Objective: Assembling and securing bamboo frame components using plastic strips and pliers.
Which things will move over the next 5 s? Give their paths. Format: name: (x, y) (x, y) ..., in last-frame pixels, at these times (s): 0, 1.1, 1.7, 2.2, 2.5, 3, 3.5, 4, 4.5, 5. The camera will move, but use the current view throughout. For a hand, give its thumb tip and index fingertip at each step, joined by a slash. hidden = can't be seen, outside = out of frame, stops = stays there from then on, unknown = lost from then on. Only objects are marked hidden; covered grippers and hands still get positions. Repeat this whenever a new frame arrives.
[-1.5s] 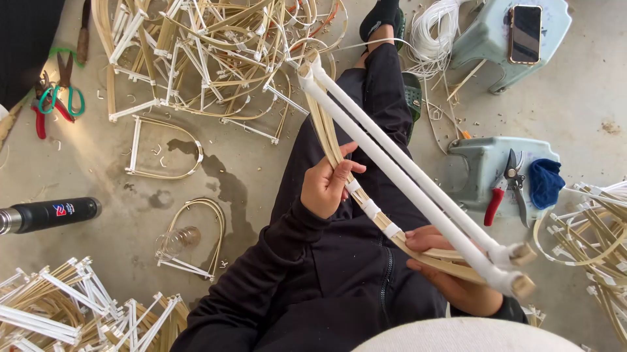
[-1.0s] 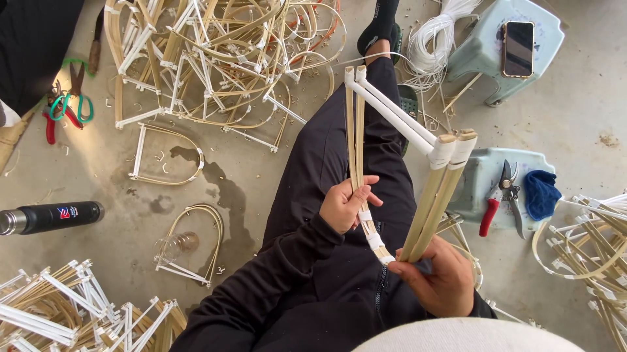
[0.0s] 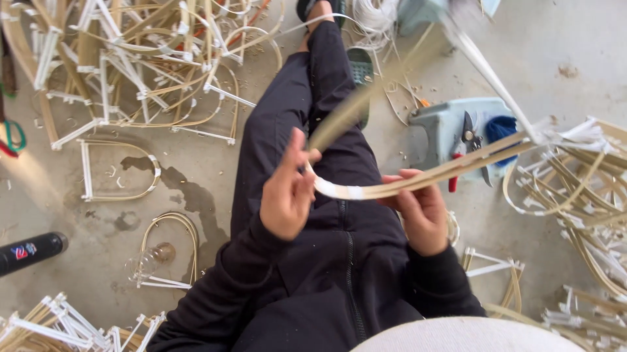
U-shaped bamboo frame with white crossbars: (421, 127) (358, 135) (330, 132) (327, 137) (326, 134) (322, 145) (357, 164) (309, 151) (330, 177) (297, 173)
dark blue cloth: (502, 135) (491, 150) (270, 179) (308, 118) (299, 119) (283, 167) (312, 143) (295, 179) (308, 137) (322, 146)
left hand: (316, 172)/(300, 135) (321, 191)/(334, 172) (295, 191)/(304, 171) (294, 192)/(305, 173) (294, 194)/(304, 177) (291, 193)/(301, 175) (292, 212)/(311, 200) (302, 200)/(312, 182) (299, 207)/(311, 194) (299, 212)/(313, 203)
right hand: (404, 195)/(401, 175) (486, 154)/(496, 153) (308, 182)/(301, 164) (338, 128)/(321, 112) (330, 132)/(315, 115) (318, 174)/(303, 166) (336, 137)/(334, 130) (328, 192)/(319, 170) (329, 167)/(318, 143) (348, 169)/(330, 156)

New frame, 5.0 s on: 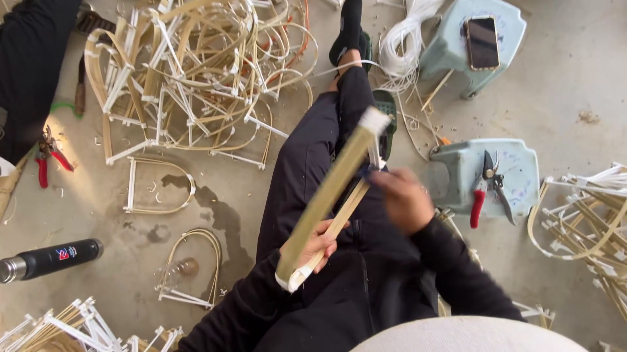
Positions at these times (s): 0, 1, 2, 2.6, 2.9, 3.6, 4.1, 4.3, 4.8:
U-shaped bamboo frame with white crossbars: (331, 200) (383, 189) (383, 169) (384, 162) (375, 160) (394, 161) (442, 192) (401, 169) (378, 169)
dark blue cloth: (366, 174) (400, 164) (380, 154) (406, 121) (378, 180) (364, 174) (371, 183) (355, 205) (405, 167)
left hand: (331, 238)/(344, 230) (339, 225)/(353, 212) (333, 219)/(347, 206) (339, 225)/(353, 209) (338, 216)/(350, 203) (341, 221)/(355, 195) (346, 219)/(360, 194) (344, 219)/(358, 193) (343, 218)/(357, 201)
right hand: (382, 198)/(366, 185) (393, 187)/(394, 172) (385, 175)/(377, 156) (414, 143)/(410, 138) (378, 198)/(366, 188) (381, 188)/(368, 178) (383, 196)/(375, 188) (368, 217)/(362, 209) (401, 174)/(388, 167)

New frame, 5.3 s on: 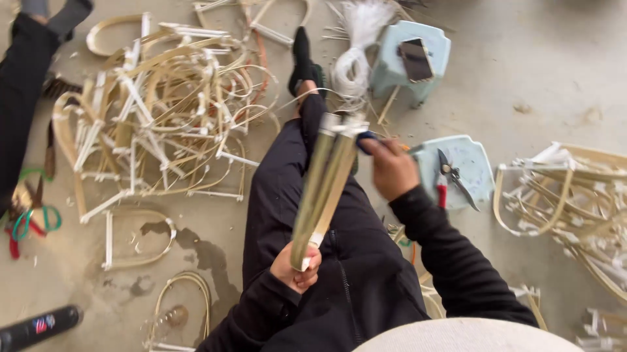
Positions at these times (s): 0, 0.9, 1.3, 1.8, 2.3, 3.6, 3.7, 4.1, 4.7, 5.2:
U-shaped bamboo frame with white crossbars: (325, 191) (334, 175) (361, 193) (336, 233) (307, 197) (322, 219) (328, 220) (323, 217) (307, 275) (289, 274)
dark blue cloth: (365, 142) (447, 171) stops
left hand: (312, 249)/(319, 238) (286, 224)/(281, 204) (277, 209)/(270, 200) (277, 214)/(279, 206) (291, 214)/(300, 215) (271, 194)/(278, 191) (267, 193)/(276, 191) (266, 188)/(271, 177) (293, 208)/(300, 200) (319, 252)/(322, 230)
right hand: (377, 155)/(365, 141) (352, 238)/(342, 210) (377, 226)/(376, 202) (372, 224)/(370, 199) (353, 239)/(352, 211) (368, 250)/(367, 228) (372, 254)/(369, 232) (370, 253)/(363, 234) (440, 192)/(441, 188) (355, 237)/(353, 262)

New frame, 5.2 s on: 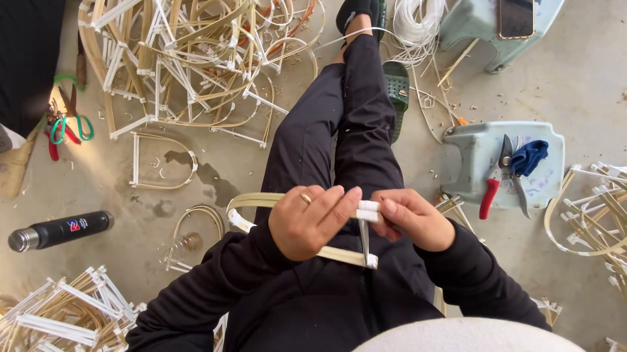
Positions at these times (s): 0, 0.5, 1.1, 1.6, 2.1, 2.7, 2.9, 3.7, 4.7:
U-shaped bamboo frame with white crossbars: (309, 223) (292, 238) (292, 236) (304, 210) (291, 202) (282, 251) (298, 273) (298, 279) (299, 185)
dark blue cloth: (529, 156) (529, 156) (529, 156) (532, 159) (545, 157) stops
red-handled pruning shears: (502, 174) (502, 174) (502, 174) (502, 174) (502, 174) (422, 201) (382, 229) (370, 239) (399, 172)
left hand: (346, 210)/(356, 188) (345, 270)/(351, 246) (339, 264)/(345, 241) (324, 179)/(329, 150) (305, 163)/(316, 143) (319, 174)/(335, 166) (330, 197)/(345, 189) (335, 213)/(349, 210) (274, 131)/(274, 107)
right hand: (391, 201)/(379, 226) (385, 242)/(392, 275) (356, 256)/(373, 279) (503, 160)/(506, 151) (474, 173)/(523, 164) (419, 240)/(412, 219) (396, 270)/(378, 229) (386, 275)/(378, 224) (376, 200)/(378, 174)

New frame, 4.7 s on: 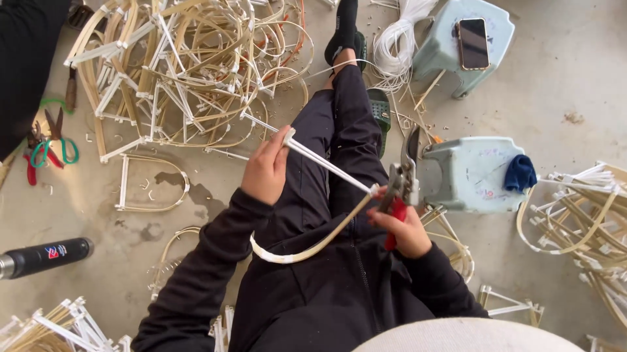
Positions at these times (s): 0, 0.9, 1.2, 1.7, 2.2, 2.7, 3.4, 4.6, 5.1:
U-shaped bamboo frame with white crossbars: (309, 200) (281, 226) (339, 178) (102, 48) hidden hidden hidden (124, 41) (124, 41)
red-handled pruning shears: (402, 188) (381, 224) (374, 233) (435, 214) (489, 183) (492, 195) stops
U-shaped bamboo frame with white crossbars: (449, 244) (449, 244) (449, 244) (449, 244) (449, 244) (444, 249) (478, 267) (386, 194) (370, 201)
left hand: (286, 149)/(287, 127) (312, 171)/(322, 174) (269, 118)/(262, 88) (139, 63)/(105, 69) (318, 184)/(313, 157) (315, 183)/(311, 162) (318, 179)/(313, 162) (360, 184)/(368, 183) (355, 185)/(364, 185)
right hand: (378, 217)/(379, 193) (390, 251)/(387, 219) (379, 258)/(383, 236) (422, 232)/(426, 224) (469, 202)/(503, 198) (399, 237)/(399, 234) (475, 279)/(483, 272) (446, 276)/(432, 253) (410, 277)/(407, 253)

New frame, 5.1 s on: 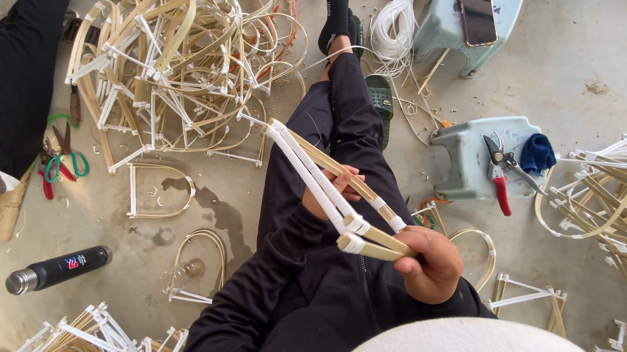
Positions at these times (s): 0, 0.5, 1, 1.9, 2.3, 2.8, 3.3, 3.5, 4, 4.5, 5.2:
dark blue cloth: (537, 154) (537, 154) (537, 154) (431, 158) (351, 163) (342, 173) (333, 179) (394, 107) (344, 161) (381, 145) (370, 152)
U-shaped bamboo frame with white crossbars: (343, 196) (356, 160) (403, 144) (359, 141) (395, 168) (374, 162) (378, 163) (378, 169) (348, 161) (353, 168) (349, 146)
left hand: (346, 172)/(356, 171) (352, 172)/(357, 174) (361, 193)/(357, 174) (337, 191)/(345, 182) (336, 205)/(342, 190) (330, 205)/(338, 193) (327, 203)/(337, 193) (323, 211)/(338, 190) (324, 216)/(335, 210) (324, 224)/(337, 215) (297, 183)/(299, 167)
right hand: (396, 268)/(396, 241) (397, 235)/(391, 226) (423, 198)/(408, 196) (439, 163)/(426, 143) (348, 163)/(374, 159) (344, 188)/(358, 165) (337, 179)/(346, 152) (387, 112)/(396, 100) (358, 153)/(361, 135) (364, 144)/(370, 132) (396, 167)/(396, 165)

